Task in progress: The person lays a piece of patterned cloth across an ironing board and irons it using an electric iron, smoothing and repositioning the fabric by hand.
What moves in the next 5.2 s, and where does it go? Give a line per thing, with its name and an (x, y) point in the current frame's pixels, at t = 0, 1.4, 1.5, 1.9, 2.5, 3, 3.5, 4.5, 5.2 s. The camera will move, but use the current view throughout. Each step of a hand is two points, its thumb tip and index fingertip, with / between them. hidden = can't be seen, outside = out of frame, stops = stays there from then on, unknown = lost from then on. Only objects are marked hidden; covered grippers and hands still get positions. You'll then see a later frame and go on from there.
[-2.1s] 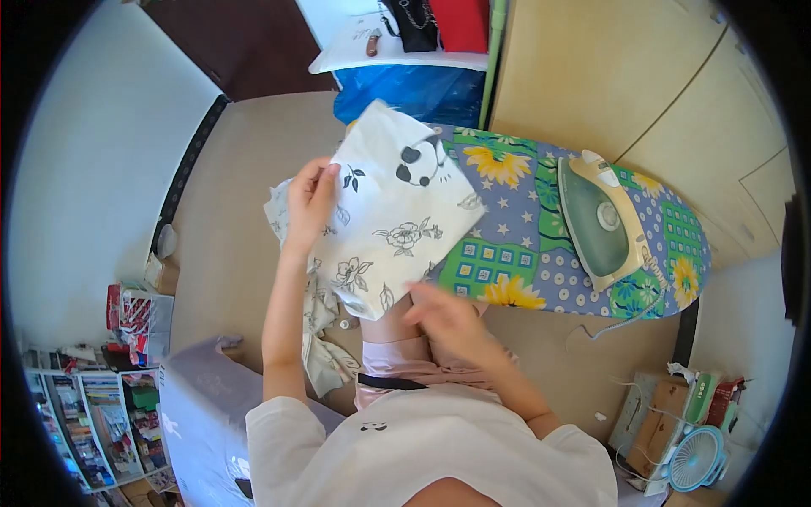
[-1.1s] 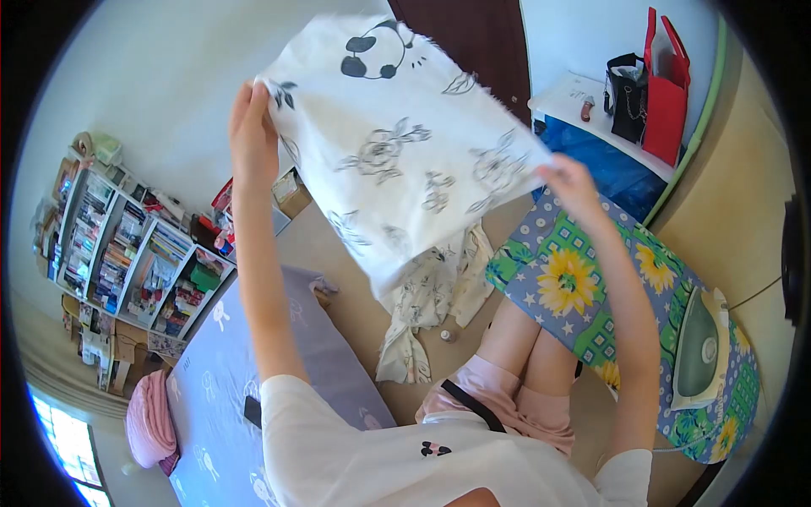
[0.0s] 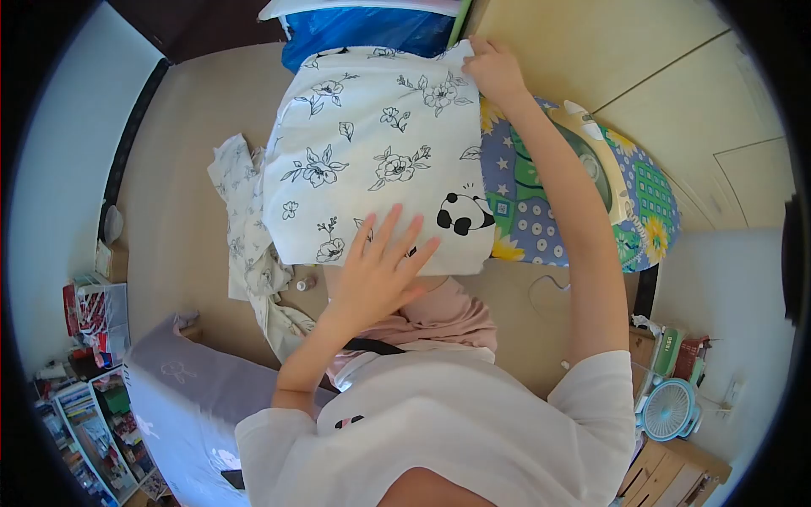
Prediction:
white cloth with panda and flower print: (378, 162) (397, 166) (401, 168) (403, 162) stops
cream and green electric iron: (593, 165) (564, 116) (546, 116) (512, 138) (502, 148) (502, 148) (510, 141) (473, 122) (417, 110)
left hand: (410, 278)/(433, 244) (506, 244)/(513, 201) (513, 243)/(517, 201) (419, 230)/(415, 196) (383, 201)/(386, 169) (526, 199)/(553, 183) (548, 160)/(575, 151) (489, 135)/(504, 134) (340, 80)/(380, 63)
right hand: (476, 69)/(472, 66) (565, 95)/(569, 72) (543, 90)/(549, 65) (510, 107)/(517, 75) (548, 103)/(551, 99) (602, 98)/(595, 85) (556, 118)/(543, 101) (557, 122)/(539, 105) (542, 125)/(544, 122)

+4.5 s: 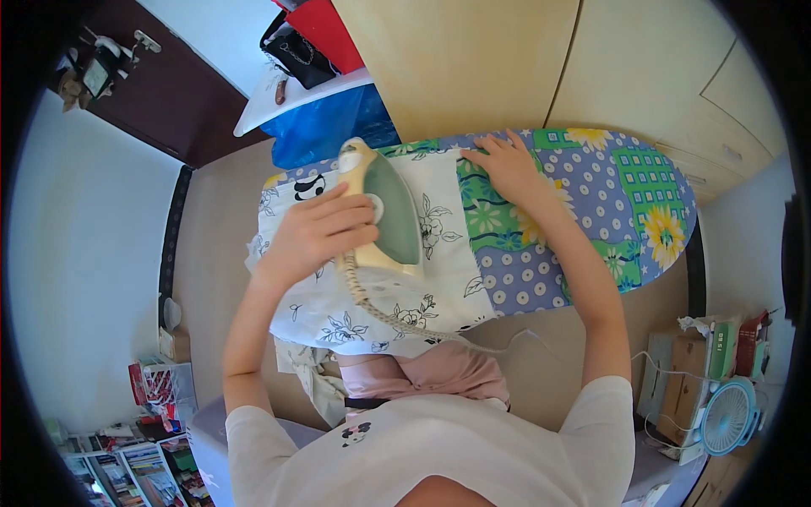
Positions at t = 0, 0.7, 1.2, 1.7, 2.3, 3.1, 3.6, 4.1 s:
white cloth with panda and flower print: (378, 281) (378, 281) (346, 286) (333, 272) (332, 266) (300, 268) (336, 259) (269, 281)
cream and green electric iron: (378, 213) (322, 223) stops
left hand: (358, 240)/(369, 234) (249, 233)/(261, 216) (272, 332)/(274, 324) (282, 333)/(277, 318) (288, 336)/(277, 318) (269, 342)/(263, 323) (221, 327)/(218, 313) (191, 261)/(193, 259)
right hand: (493, 160)/(468, 150) (467, 175)/(472, 169) (439, 185)/(450, 178) (440, 173)/(455, 164) (432, 163)/(448, 164) (454, 153)/(474, 155) (471, 165)/(494, 172) (468, 279)/(474, 275)

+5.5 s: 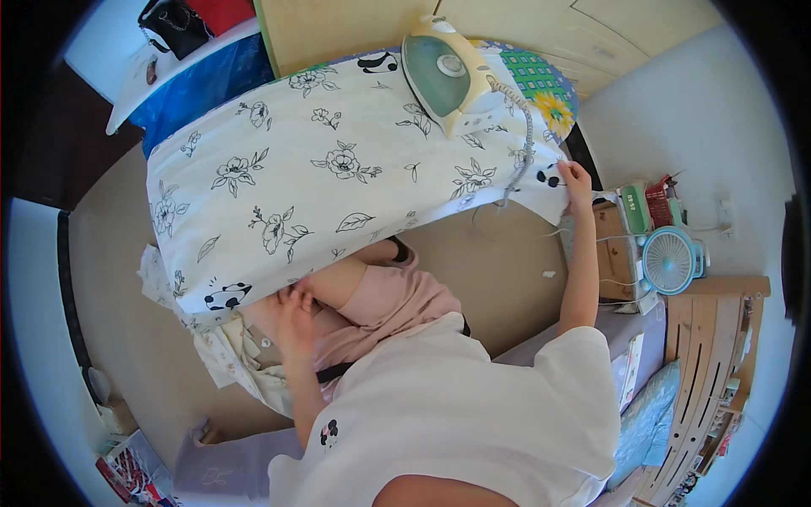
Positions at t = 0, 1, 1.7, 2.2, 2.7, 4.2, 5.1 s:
white cloth with panda and flower print: (342, 171) (306, 176) (302, 174) (322, 163) (348, 164) stops
left hand: (294, 292)/(281, 275) (177, 353)/(170, 329) (143, 308)/(141, 296) (134, 178)/(130, 179) (244, 118)/(248, 90) (332, 111)/(326, 82) (306, 179)/(311, 138)
right hand: (559, 164)/(557, 164) (531, 183)/(530, 184) (569, 138)/(572, 129) (494, 92)/(483, 75) (476, 70)/(469, 54) (477, 67)/(475, 49) (467, 77)/(465, 50)

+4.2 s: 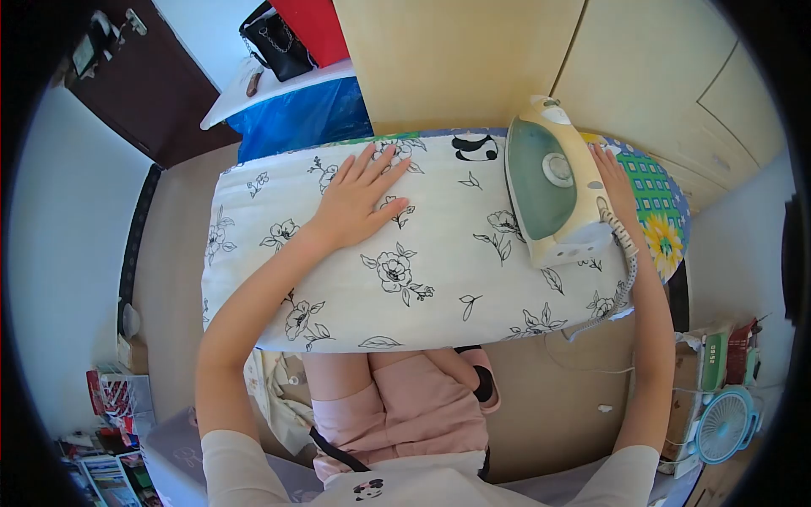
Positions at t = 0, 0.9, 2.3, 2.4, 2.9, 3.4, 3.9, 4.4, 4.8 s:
cream and green electric iron: (558, 181) (558, 181) (527, 198) (507, 188) (407, 189) (339, 190) (316, 203) (292, 202) (254, 201)
left hand: (404, 203)/(405, 164) (353, 279)/(370, 233) (568, 138)/(560, 150) (542, 131)/(535, 143) (424, 136)/(423, 144) (338, 144)/(348, 152) (318, 155)/(329, 161) (286, 163)/(300, 165) (249, 156)/(255, 161)

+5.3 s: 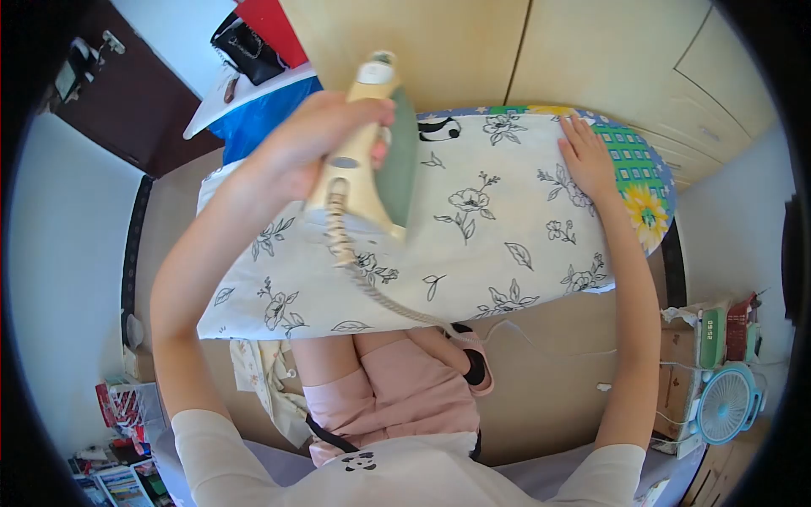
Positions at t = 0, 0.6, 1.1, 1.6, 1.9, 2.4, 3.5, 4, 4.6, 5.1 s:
white cloth with panda and flower print: (424, 234) (424, 234) (424, 234) (424, 234) (424, 234) (398, 224) (390, 258) (384, 243) (369, 242) (372, 264)
cream and green electric iron: (367, 152) (438, 160) (318, 176) (236, 191) (227, 190) (231, 193) (395, 185) (368, 162) stops
left hand: (390, 105)/(390, 116) (469, 105)/(465, 120) (329, 122)/(333, 132) (223, 151)/(234, 155) (211, 156)/(225, 159) (217, 156)/(231, 157) (413, 113)/(418, 132) (219, 211)/(214, 198) (153, 258)/(155, 245) (193, 345)/(190, 336)

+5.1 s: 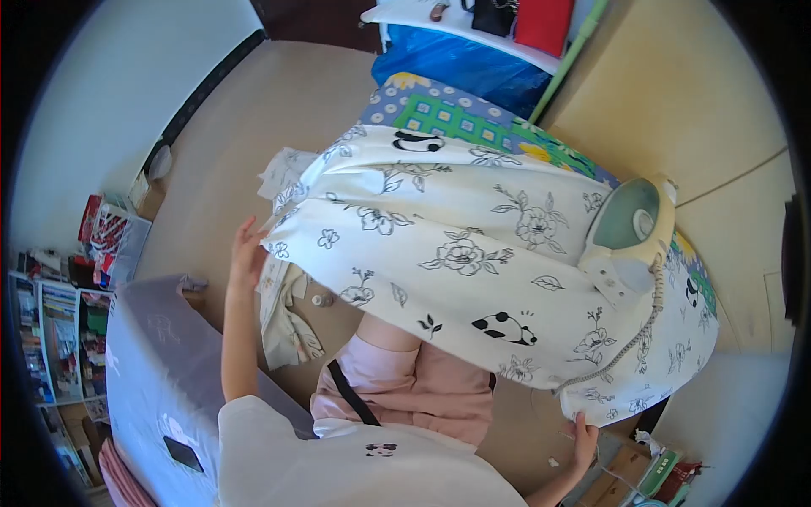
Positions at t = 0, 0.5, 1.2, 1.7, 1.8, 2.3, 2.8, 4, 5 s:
white cloth with panda and flower print: (482, 260) (467, 241) (415, 203) (418, 200) (412, 202) (395, 181) (392, 213) (418, 212) (386, 212)
left hand: (262, 230)/(261, 216) (255, 219)/(272, 209) (270, 265)/(288, 232) (285, 189)/(286, 180) (329, 174)/(319, 150) (214, 167)/(221, 166) (328, 271)/(325, 260) (336, 192)/(326, 194) (245, 251)/(248, 250)
right hand: (581, 420)/(584, 414) (443, 209)/(449, 195) (398, 66)/(407, 68) (374, 93)/(374, 86) (368, 108)/(367, 102) (370, 111)/(362, 108) (370, 109)/(360, 108) (361, 105)/(356, 105) (368, 101)/(362, 89)

